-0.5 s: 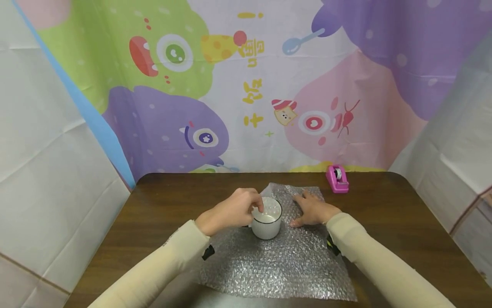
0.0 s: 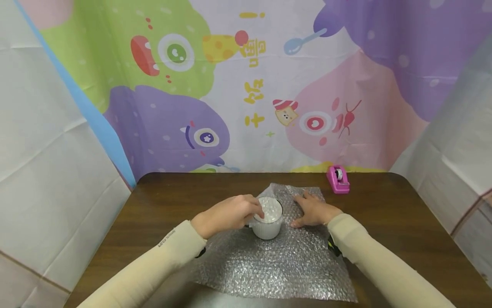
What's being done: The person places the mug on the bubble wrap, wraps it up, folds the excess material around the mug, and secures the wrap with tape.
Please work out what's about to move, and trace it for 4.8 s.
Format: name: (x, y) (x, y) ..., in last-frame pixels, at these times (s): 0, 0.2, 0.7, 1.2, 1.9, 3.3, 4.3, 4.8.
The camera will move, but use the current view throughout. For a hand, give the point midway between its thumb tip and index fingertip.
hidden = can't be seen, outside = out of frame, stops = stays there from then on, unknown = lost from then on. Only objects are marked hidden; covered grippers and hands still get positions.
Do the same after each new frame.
left hand: (255, 212) (253, 216) (253, 217) (252, 221) stops

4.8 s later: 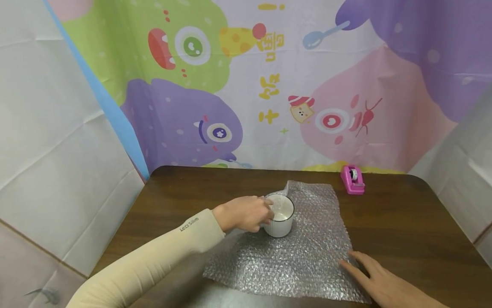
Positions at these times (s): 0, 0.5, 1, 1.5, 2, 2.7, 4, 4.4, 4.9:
clear bubble wrap sheet: (288, 248) (288, 248) (288, 247) (289, 247) (289, 246) (286, 245) (271, 243) (269, 243) (268, 242)
left hand: (264, 219) (263, 220) (263, 216) (264, 209) (260, 213) stops
right hand: (338, 281) (341, 274) (348, 270) (348, 268) (349, 262) (341, 239) (308, 206) (301, 201) (296, 196)

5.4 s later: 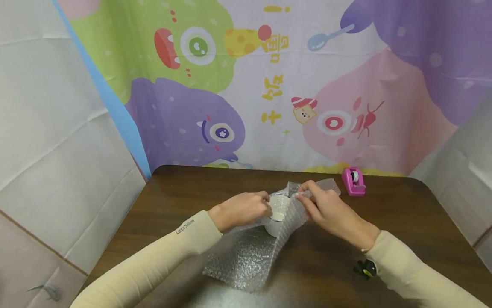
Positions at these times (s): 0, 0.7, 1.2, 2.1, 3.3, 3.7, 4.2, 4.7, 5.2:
clear bubble wrap sheet: (269, 239) (272, 233) (271, 231) stops
right hand: (293, 195) (292, 196) (284, 215) (276, 219) (278, 213) (277, 213) (279, 220) stops

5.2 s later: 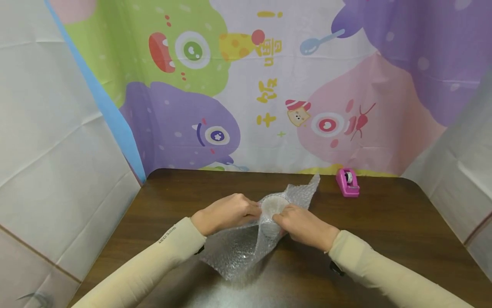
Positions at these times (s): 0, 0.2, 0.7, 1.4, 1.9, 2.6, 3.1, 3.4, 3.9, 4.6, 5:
clear bubble wrap sheet: (264, 230) (264, 230) (264, 229) (263, 229) (264, 229) (266, 228) (267, 227) (269, 227) (272, 225) stops
left hand: (252, 216) (251, 219) (237, 233) (229, 260) (226, 243) (229, 235) (232, 232) (238, 227) (251, 224) (261, 212) (267, 205)

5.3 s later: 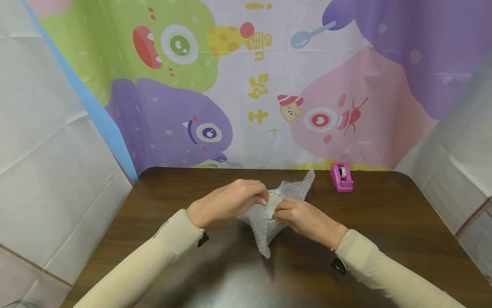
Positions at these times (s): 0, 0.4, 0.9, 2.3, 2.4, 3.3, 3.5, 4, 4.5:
left hand: (263, 199) (268, 195) (270, 193) (260, 211) stops
right hand: (272, 218) (274, 218) (272, 220) (275, 206) (275, 205) (280, 214) (280, 214) (275, 210) (268, 222)

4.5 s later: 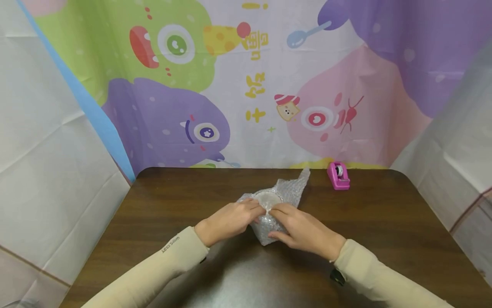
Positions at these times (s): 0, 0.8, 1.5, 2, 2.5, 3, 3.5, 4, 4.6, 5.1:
left hand: (257, 213) (257, 222) (257, 224) (256, 224) stops
right hand: (266, 220) (264, 225) (264, 227) (262, 226) (264, 218) (275, 193) (299, 168) (309, 158) (303, 163) (298, 174)

